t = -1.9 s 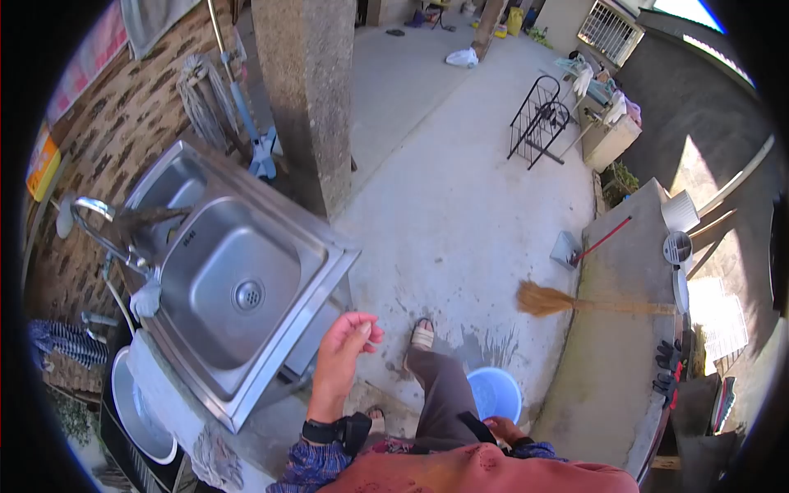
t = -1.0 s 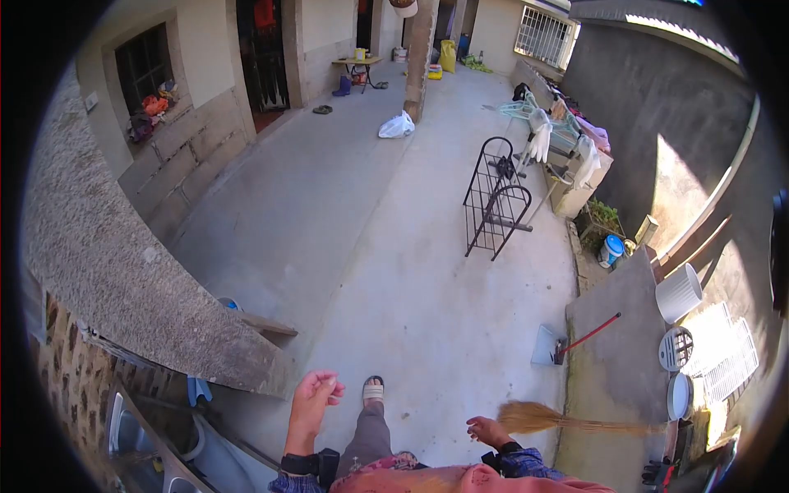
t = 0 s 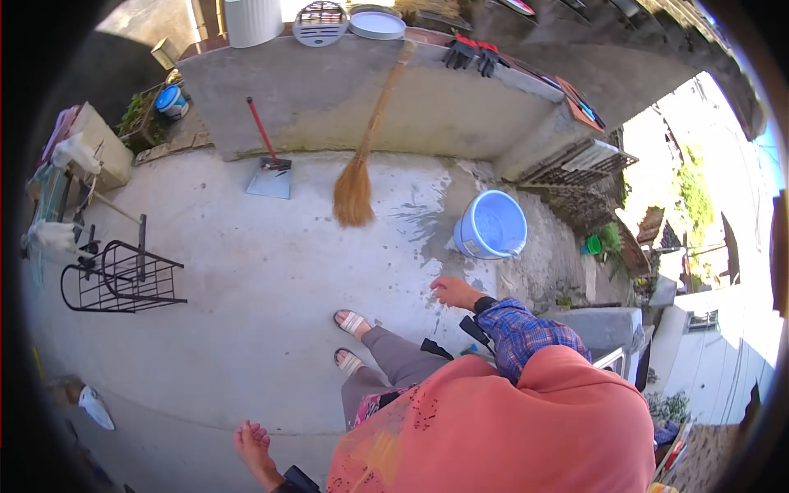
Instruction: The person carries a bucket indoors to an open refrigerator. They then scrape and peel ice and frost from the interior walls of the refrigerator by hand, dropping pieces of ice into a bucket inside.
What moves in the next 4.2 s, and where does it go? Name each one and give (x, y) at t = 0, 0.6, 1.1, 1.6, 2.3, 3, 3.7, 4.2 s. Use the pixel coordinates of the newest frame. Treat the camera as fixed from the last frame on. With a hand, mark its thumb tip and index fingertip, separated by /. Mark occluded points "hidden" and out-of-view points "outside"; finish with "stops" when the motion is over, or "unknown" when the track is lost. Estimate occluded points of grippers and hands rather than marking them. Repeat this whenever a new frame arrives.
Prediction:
blue plastic bucket: (492, 226) (492, 226) (492, 226) (492, 226) (491, 229) (510, 190) hidden hidden
left hand: (242, 423)/(246, 421) (377, 257)/(377, 260) (403, 212)/(400, 218) (428, 226)/(421, 236) (406, 248)/(402, 256) (371, 287)/(368, 293) unknown
right hand: (438, 291)/(433, 287) (501, 311)/(495, 309) (493, 262)/(494, 257) (482, 271)/(484, 269) (472, 267)/(470, 266) (517, 224)/(516, 232) unknown

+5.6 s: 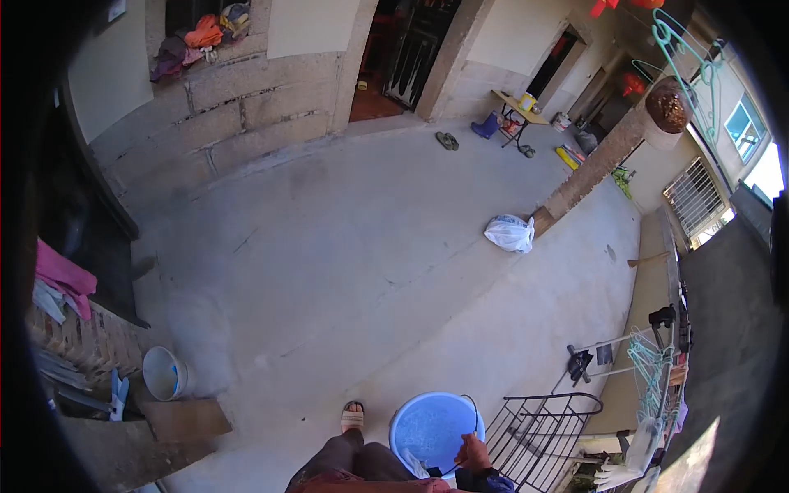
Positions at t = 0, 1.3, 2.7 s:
blue plastic bucket: (435, 435) (489, 218) hidden
left hand: outside (397, 90)/(395, 92) (523, 91)/(521, 92)
right hand: (464, 433)/(470, 442) (510, 205)/(510, 207) unknown

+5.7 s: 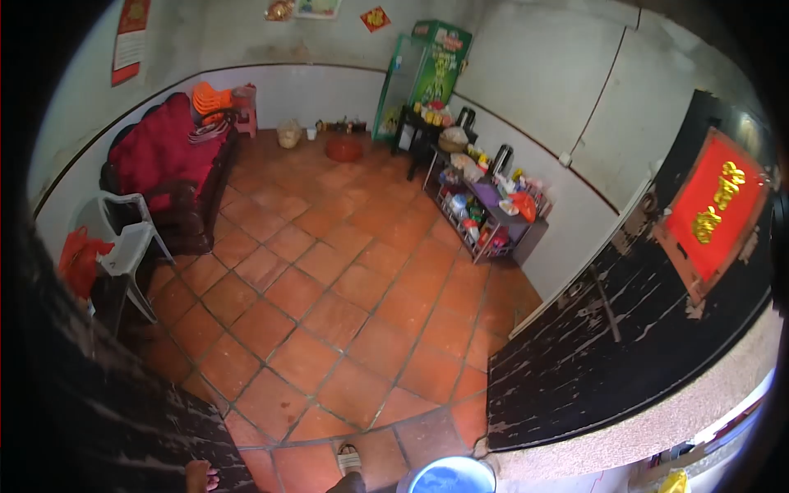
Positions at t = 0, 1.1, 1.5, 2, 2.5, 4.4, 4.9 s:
blue plastic bucket: (451, 478) (404, 266) (393, 218) (377, 188) (358, 152) (357, 96) (371, 103)
left hand: (200, 454)/(201, 457) (197, 216)/(198, 218) (250, 149)/(248, 151) (252, 136)/(251, 138) (257, 117)/(255, 119) (315, 97)/(314, 97) (342, 93)/(341, 94)
right hand: (478, 483)/(476, 487) (421, 258)/(420, 259) (405, 207)/(405, 209) (385, 180)/(383, 183) (367, 140)/(367, 140) (363, 94)/(362, 95) (374, 103)/(373, 103)

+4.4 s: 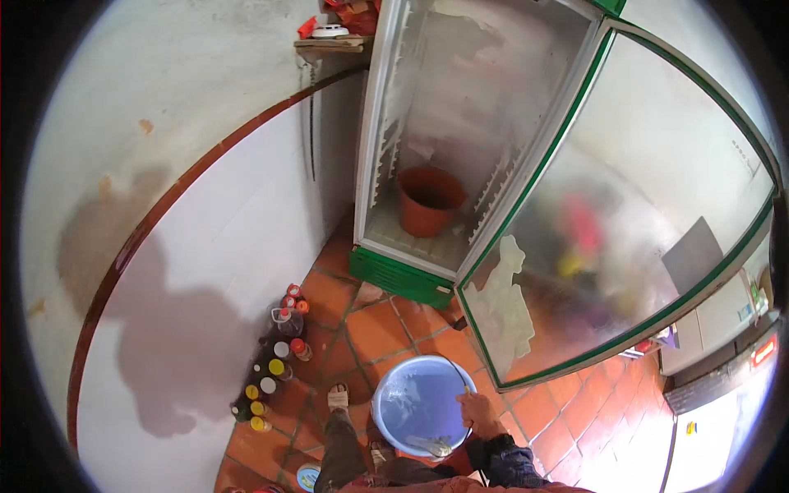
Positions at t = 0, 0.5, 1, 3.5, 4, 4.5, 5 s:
blue plastic bucket: (424, 405) (403, 302) (439, 294) (428, 251) stops
left hand: (236, 489)/(240, 491) (219, 348)/(219, 353) (336, 177)/(332, 159) unknown
right hand: (461, 394)/(463, 399) (437, 330)/(436, 335) (441, 347)/(443, 345) unknown

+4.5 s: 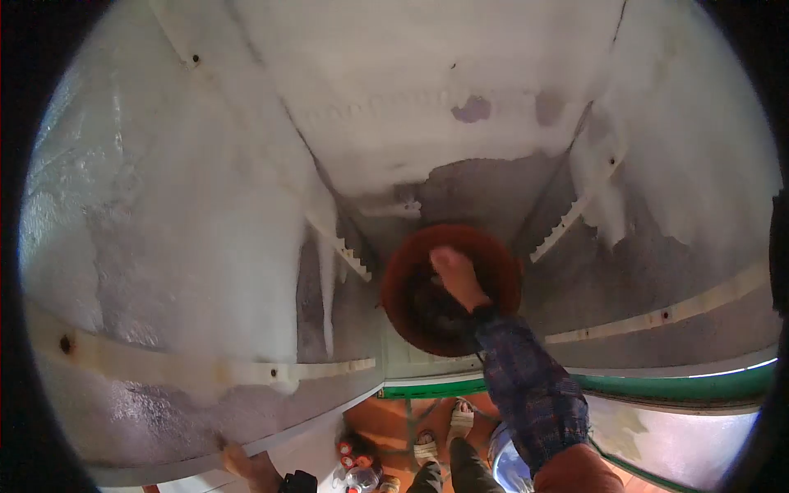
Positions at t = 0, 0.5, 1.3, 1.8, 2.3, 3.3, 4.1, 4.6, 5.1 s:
left hand: (211, 430)/(212, 420) (257, 436)/(234, 432) (269, 419)/(246, 418) (268, 421)/(240, 418) (262, 423)/(234, 421) (265, 427)/(243, 430) (266, 412)/(248, 416) (268, 409)/(252, 415) (263, 403)/(250, 412)
right hand: (438, 255)/(435, 253) (414, 180)/(415, 182) (426, 176)/(424, 181) (424, 170)/(424, 172) (421, 187)/(426, 185) (408, 177)/(411, 175) (418, 158)/(416, 164) (400, 263)/(402, 256) (335, 250)/(336, 258)

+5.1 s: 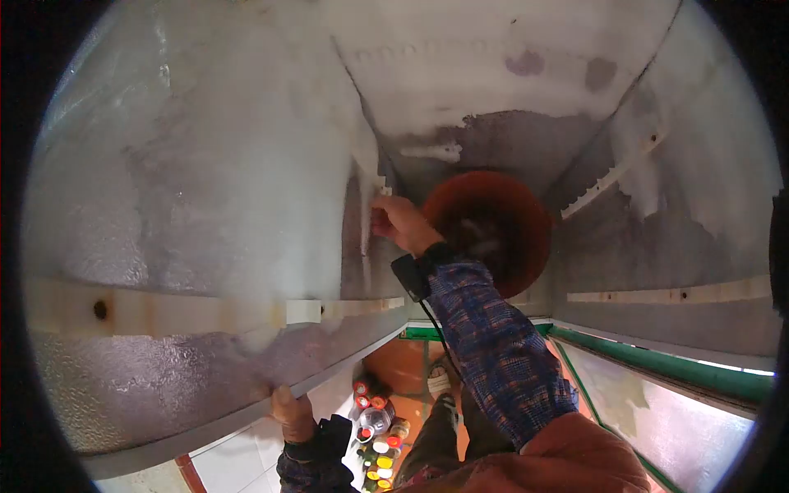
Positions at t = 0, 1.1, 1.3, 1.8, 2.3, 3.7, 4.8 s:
long thin ice strip: (366, 228) (347, 244) (360, 248) hidden hidden hidden hidden
left hand: (296, 361)/(282, 371) (294, 361)/(276, 363) (294, 360)/(277, 359) (292, 356)/(277, 349) (299, 350)/(266, 346) (283, 362)/(281, 354) (283, 361)/(251, 349)
right hand: (372, 195)/(372, 203) (344, 203)/(348, 208) (338, 199)/(339, 201) (351, 222)/(347, 220) (353, 243)/(348, 235) (399, 258)/(392, 255) (340, 238)/(338, 243)

